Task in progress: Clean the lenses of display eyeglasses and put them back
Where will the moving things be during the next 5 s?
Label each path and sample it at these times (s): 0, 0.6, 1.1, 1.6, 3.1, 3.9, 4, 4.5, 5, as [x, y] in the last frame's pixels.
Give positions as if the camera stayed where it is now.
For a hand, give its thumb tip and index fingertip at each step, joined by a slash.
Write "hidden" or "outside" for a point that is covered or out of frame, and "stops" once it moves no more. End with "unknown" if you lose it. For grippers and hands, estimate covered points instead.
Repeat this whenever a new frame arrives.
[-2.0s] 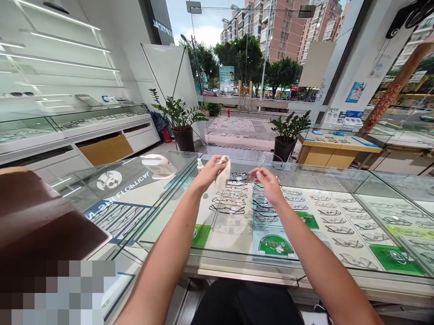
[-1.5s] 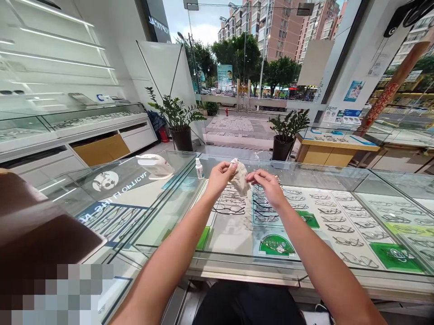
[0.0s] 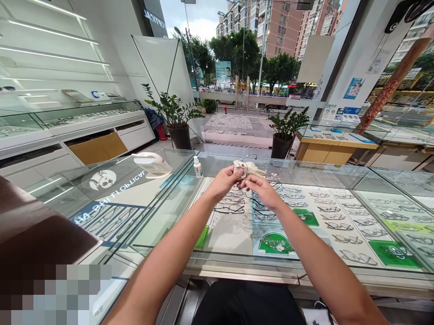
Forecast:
cream cleaning cloth: [246, 170] [249, 168] [245, 173] [245, 171] [243, 174] [246, 169] [246, 172] [238, 161] [248, 175]
thin-framed eyeglasses: [244, 173] [245, 170] [240, 174] [240, 175] [240, 177] [241, 176] [241, 175] [251, 163] [254, 174]
left hand: [245, 170]/[244, 176] [245, 170]/[244, 175] [248, 173]/[238, 175] [236, 163]/[243, 175] [241, 166]/[241, 174] [248, 176]/[246, 172] [246, 171]/[244, 175] [236, 160]/[239, 161] [252, 172]/[254, 183]
right hand: [245, 181]/[242, 188] [247, 180]/[242, 186] [243, 187]/[237, 183] [245, 183]/[242, 187] [241, 186]/[238, 194] [245, 184]/[241, 189] [242, 187]/[239, 190] [260, 169]/[253, 173] [256, 171]/[248, 170]

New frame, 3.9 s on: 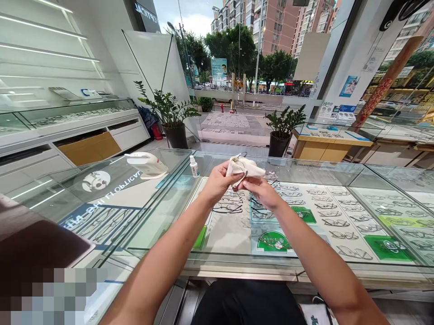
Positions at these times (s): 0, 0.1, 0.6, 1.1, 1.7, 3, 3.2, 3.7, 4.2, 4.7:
cream cleaning cloth: [243, 168] [244, 171] [235, 160] [246, 175] [248, 180] [234, 164] [214, 168] [209, 166] hidden hidden
thin-framed eyeglasses: [239, 175] [238, 175] [248, 162] [251, 173] hidden [258, 164] [268, 160] [265, 160] [248, 174] [247, 173]
left hand: [246, 175]/[243, 171] [244, 171]/[241, 174] [233, 159]/[236, 160] [249, 172]/[251, 182] [257, 188]/[254, 180] [233, 161]/[235, 161] [212, 154]/[216, 157] [214, 155]/[217, 151] [248, 182]/[240, 156] [246, 179]/[240, 161]
right hand: [243, 183]/[239, 188] [240, 187]/[237, 190] [257, 168]/[251, 172] [253, 170]/[246, 170] [253, 171]/[246, 169] [269, 160]/[263, 159] [277, 157]/[272, 156] [274, 159]/[269, 162] [259, 172]/[257, 181] [262, 171]/[256, 168]

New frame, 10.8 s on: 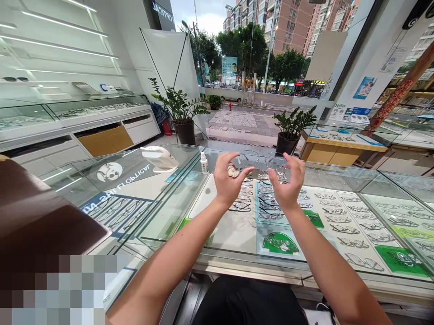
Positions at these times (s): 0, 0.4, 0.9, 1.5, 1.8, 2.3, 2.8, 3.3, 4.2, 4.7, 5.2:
cream cleaning cloth: [233, 171] [231, 170] [231, 170] [234, 169] [237, 171] hidden hidden hidden hidden hidden [195, 193]
thin-framed eyeglasses: [260, 161] [259, 160] [259, 160] [258, 162] [259, 166] [258, 169] [257, 171] [259, 166] [242, 165] [243, 164] [241, 169]
left hand: [253, 168]/[239, 155] [250, 167]/[235, 154] [250, 167]/[236, 154] [251, 166]/[240, 155] [253, 169]/[247, 155] [256, 174]/[255, 158] [261, 179]/[257, 162] [261, 173]/[259, 174] [239, 159]/[241, 160] [241, 163]/[242, 163] [194, 205]/[199, 192]
right hand: [271, 171]/[283, 154] [286, 164]/[283, 154] [286, 162]/[280, 156] [282, 160]/[276, 159] [273, 165]/[272, 161] [267, 170]/[265, 171] [267, 176]/[265, 179] [264, 171]/[261, 171] [278, 170]/[283, 184] [272, 171]/[276, 186] [274, 171]/[280, 184]

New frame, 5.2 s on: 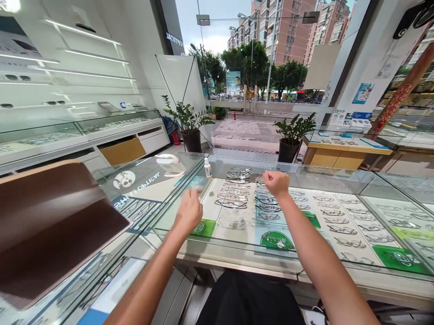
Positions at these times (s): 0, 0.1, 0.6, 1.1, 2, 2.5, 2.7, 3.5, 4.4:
cream cleaning cloth: [199, 192] [194, 197] [202, 201] hidden hidden [189, 205] stops
display case drawer: [236, 258] [236, 258] [236, 258] [236, 258] [234, 275] [227, 308] stops
left hand: [198, 203]/[203, 192] [193, 205]/[197, 194] [202, 200]/[193, 189] [207, 199]/[192, 187] [199, 201]/[195, 192] [196, 262]/[187, 234] [192, 274]/[181, 243] [176, 303]/[164, 264] [173, 305]/[162, 270]
right hand: [267, 172]/[272, 184] [269, 173]/[274, 184] [254, 239]/[265, 255] [274, 270]/[274, 275] [275, 294]/[276, 300] outside outside [271, 177]/[273, 177] [272, 174]/[272, 177]

